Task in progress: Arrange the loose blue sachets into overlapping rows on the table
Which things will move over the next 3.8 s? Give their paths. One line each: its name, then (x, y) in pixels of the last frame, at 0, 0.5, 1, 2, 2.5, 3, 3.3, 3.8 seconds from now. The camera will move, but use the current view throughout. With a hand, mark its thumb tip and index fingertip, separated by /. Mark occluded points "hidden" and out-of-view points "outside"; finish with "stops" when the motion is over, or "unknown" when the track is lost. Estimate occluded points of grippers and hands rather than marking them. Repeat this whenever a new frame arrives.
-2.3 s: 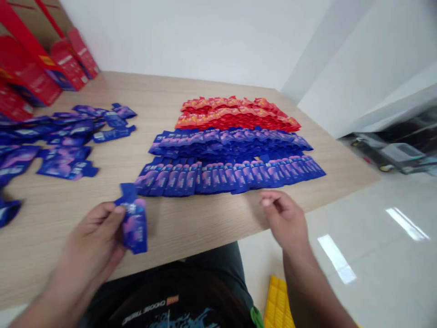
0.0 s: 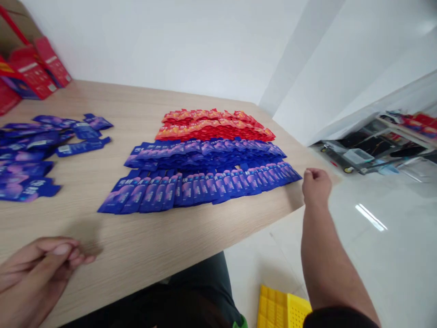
blue sachet: hidden outside outside (44, 233) (49, 222) outside (88, 246) (118, 244)
blue sachet: hidden outside outside (49, 283) (48, 278) (54, 277) (58, 276) (70, 269)
right hand: (307, 172)/(305, 170) (209, 221)/(213, 213) (211, 217)/(217, 209) (112, 262)/(111, 257) (117, 258)/(119, 254) (60, 264)/(70, 264) (107, 242)/(120, 247) (127, 242)/(143, 244)

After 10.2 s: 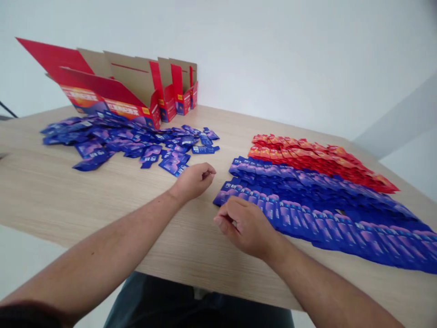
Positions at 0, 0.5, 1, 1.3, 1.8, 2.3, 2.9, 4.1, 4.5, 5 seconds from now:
blue sachet: (175, 165) (175, 165) (175, 165) (175, 165) (175, 165) (175, 165) (182, 170) (174, 223) (174, 216) (176, 215)
left hand: (212, 175)/(214, 175) (212, 182)/(216, 181) (212, 182)/(215, 182) (211, 182)/(216, 182) (210, 180)/(214, 181) (208, 178)/(212, 179) (190, 166)/(187, 154) (187, 221)/(191, 195) (178, 228)/(177, 191) (178, 228)/(178, 191)
right hand: (214, 217)/(221, 224) (221, 234)/(229, 244) (222, 235)/(228, 246) (222, 236)/(228, 246) (222, 236)/(228, 246) (221, 236)/(226, 246) (217, 240)/(223, 246) (213, 232)/(213, 235) (196, 196)/(198, 187) (194, 189)/(194, 197)

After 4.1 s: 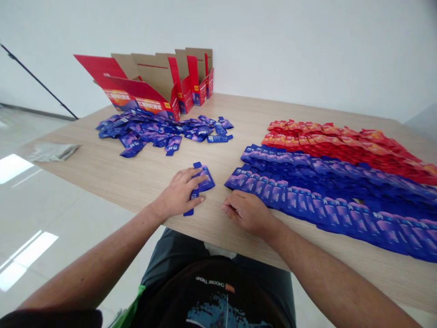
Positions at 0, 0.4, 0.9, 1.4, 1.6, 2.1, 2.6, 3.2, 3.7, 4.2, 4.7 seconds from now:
blue sachet: (203, 179) (201, 177) (203, 178) (293, 171) (312, 185) (268, 181) (256, 181) (252, 186) stops
blue sachet: (192, 199) (191, 194) (192, 193) (192, 194) (192, 193) (192, 193) (192, 193) (190, 192) (198, 205) (236, 238) (285, 199)
left hand: (202, 198)/(205, 178) (196, 203)/(194, 174) (196, 203)/(195, 174) (195, 201)/(195, 175) (195, 199)/(195, 175) (195, 199)/(197, 175) (195, 200)/(195, 175) (193, 196)/(194, 175) (199, 197)/(199, 180) (231, 229)/(247, 226) (200, 190)/(200, 183)
right hand: (222, 207)/(223, 209) (209, 178)/(211, 171) (208, 173)/(208, 179) (296, 171)/(310, 183) (313, 181)/(330, 194) (271, 180)/(279, 185) (261, 181)/(265, 183) (273, 197)/(279, 193) (249, 233)/(250, 225) (240, 235)/(237, 238) (292, 208)/(298, 217)

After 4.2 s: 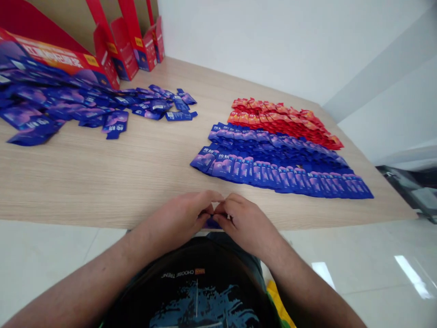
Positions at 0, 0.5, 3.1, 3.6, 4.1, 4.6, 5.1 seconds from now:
blue sachet: (213, 220) (254, 174) (240, 169) stops
blue sachet: hidden hidden (134, 134) (147, 156) (132, 151) (200, 205) (234, 205)
blue sachet: (116, 123) (116, 123) (134, 152) (140, 183) stops
left hand: (207, 213)/(223, 206) (165, 178)/(164, 170) (144, 151)/(143, 136) (140, 161)/(140, 142) (124, 150)/(120, 152) (194, 206)/(182, 210) (179, 201)/(173, 196)
right hand: (216, 215)/(214, 219) (260, 181)/(264, 187) unknown

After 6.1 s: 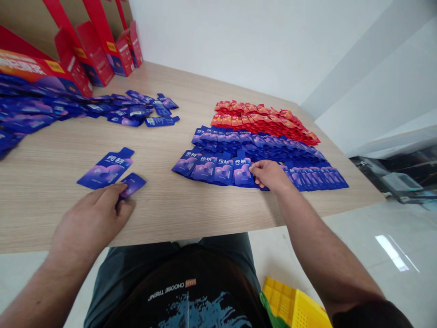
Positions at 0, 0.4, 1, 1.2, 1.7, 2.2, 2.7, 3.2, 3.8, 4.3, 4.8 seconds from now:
blue sachet: (130, 185) (131, 188) (212, 221) (256, 181) (258, 171) (257, 175) stops
blue sachet: (106, 169) (106, 169) (106, 169) (106, 169) (106, 169) (106, 169) (114, 165) (180, 195) (276, 173) (272, 175) (272, 175)
left hand: (126, 195)/(124, 185) (125, 198)/(124, 192) (183, 233)/(193, 239) (165, 218)/(172, 220) (161, 215)/(168, 215) (136, 197)/(135, 192) (111, 159)/(101, 154) (174, 195)/(169, 198) (193, 210)/(186, 212) (192, 211)/(185, 213) (178, 206)/(172, 209)
right hand: (248, 170)/(250, 173) (250, 178)/(252, 182) (219, 219)/(227, 224) (259, 187)/(266, 195) (261, 171)/(266, 176) (273, 181)/(276, 186) (264, 207)/(266, 210) (221, 221)/(219, 217) (277, 169)/(285, 180) (282, 173)/(283, 176) (272, 203)/(270, 207)

